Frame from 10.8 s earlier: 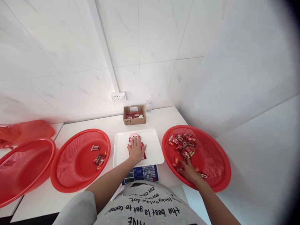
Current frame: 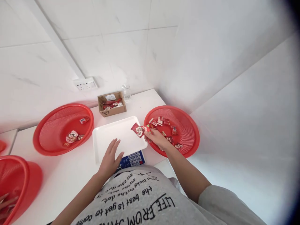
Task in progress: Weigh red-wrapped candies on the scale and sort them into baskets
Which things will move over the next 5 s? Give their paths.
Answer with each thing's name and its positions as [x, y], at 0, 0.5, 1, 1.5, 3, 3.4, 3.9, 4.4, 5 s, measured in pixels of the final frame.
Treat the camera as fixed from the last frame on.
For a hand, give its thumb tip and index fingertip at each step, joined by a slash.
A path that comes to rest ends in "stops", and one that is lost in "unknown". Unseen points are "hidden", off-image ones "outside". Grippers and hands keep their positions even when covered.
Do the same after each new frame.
dark red candy packet with cartoon face: [137, 129] [104, 154] [104, 154] [104, 154] [104, 154] [104, 154] [106, 153] [111, 148] [107, 151]
red candy packet: [146, 130] [126, 142] [126, 142] [126, 142] [126, 142] [126, 142] [126, 142] [126, 142] [122, 148]
dark red candy packet: hidden hidden hidden hidden hidden hidden [166, 125] [125, 147] [125, 147]
red and white candy packet: hidden hidden hidden hidden hidden hidden [164, 122] [132, 127] [119, 136]
left hand: [122, 152]/[120, 141] [126, 153]/[126, 142] [129, 154]/[129, 142] unknown
right hand: [145, 132]/[143, 134] [156, 135]/[156, 130] [151, 133]/[151, 123] [165, 126]/[164, 122] [156, 131]/[155, 123] [162, 137]/[159, 129] [165, 125]/[164, 122] [131, 131]/[130, 128] [126, 137]/[119, 133]

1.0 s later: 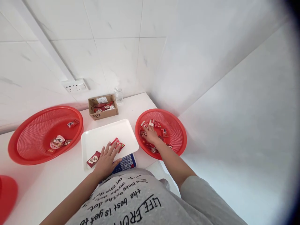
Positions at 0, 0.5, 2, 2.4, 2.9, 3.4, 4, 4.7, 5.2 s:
dark red candy packet with cartoon face: [93, 159] [93, 159] [93, 159] [93, 159] [96, 158] [102, 152] [97, 155] [99, 147] [101, 145]
red candy packet: [118, 145] [118, 145] [118, 145] [118, 145] [118, 145] [118, 145] [113, 152] hidden hidden
dark red candy packet: hidden hidden hidden hidden [156, 128] [115, 151] [115, 151] [121, 146] [121, 146]
red and white candy packet: hidden hidden hidden hidden [156, 125] [124, 130] [111, 138] stops
right hand: [143, 136]/[143, 126] [156, 129]/[155, 125] [148, 133]/[147, 125] [153, 140]/[150, 132] [155, 128]/[154, 125] [122, 134]/[121, 131] [117, 140]/[110, 137] [124, 148]/[121, 144] [149, 140]/[149, 134]

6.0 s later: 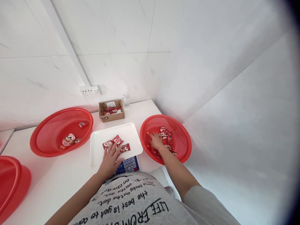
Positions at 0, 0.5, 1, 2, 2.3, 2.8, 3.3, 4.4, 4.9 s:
red plastic basket: [61, 132] [61, 132] [61, 132] [61, 132] [61, 132] [61, 132] [61, 132] [63, 138] [37, 141]
small orange-red candy packet: [148, 133] [152, 140] [125, 161] [107, 179] [104, 179] [105, 171] [110, 164] [112, 161] [114, 162]
left hand: [122, 157]/[121, 146] [111, 167]/[110, 158] [119, 169]/[120, 168] [107, 171]/[107, 181] [103, 171]/[104, 179] [103, 165]/[105, 173] [108, 160]/[110, 170] [36, 157]/[23, 156] unknown
right hand: [151, 140]/[150, 134] [151, 141]/[150, 139] [127, 161]/[130, 158] [108, 174]/[115, 182] [105, 175]/[112, 183] [103, 171]/[109, 179] [106, 165]/[111, 173] [112, 161]/[118, 168] [114, 162]/[119, 169]

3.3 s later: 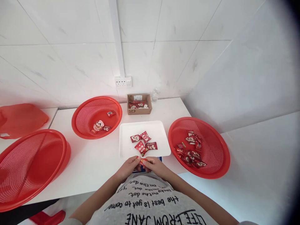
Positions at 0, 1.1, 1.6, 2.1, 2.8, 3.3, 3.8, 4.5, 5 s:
red plastic basket: [30, 169] [30, 169] [30, 169] [65, 171] [84, 153] [84, 156] stops
red plastic basket: [97, 117] [94, 123] [76, 123] [48, 122] stops
red candy packet: [141, 148] [141, 148] [141, 148] [141, 148] [141, 148] [141, 148] [141, 150] [102, 141] [102, 141]
small orange-red candy packet: [143, 161] [146, 159] [147, 160] [147, 160] [158, 146] [152, 144] [153, 139] [153, 139] [156, 139]
left hand: [141, 157]/[141, 166] [76, 136]/[66, 133] unknown
right hand: [141, 162]/[143, 170] [147, 159]/[150, 167] [148, 161]/[151, 168] [148, 161]/[150, 168] [158, 148]/[156, 152] [153, 151]/[151, 152] [169, 150]/[171, 142] [169, 150]/[171, 143] [153, 150]/[154, 138]

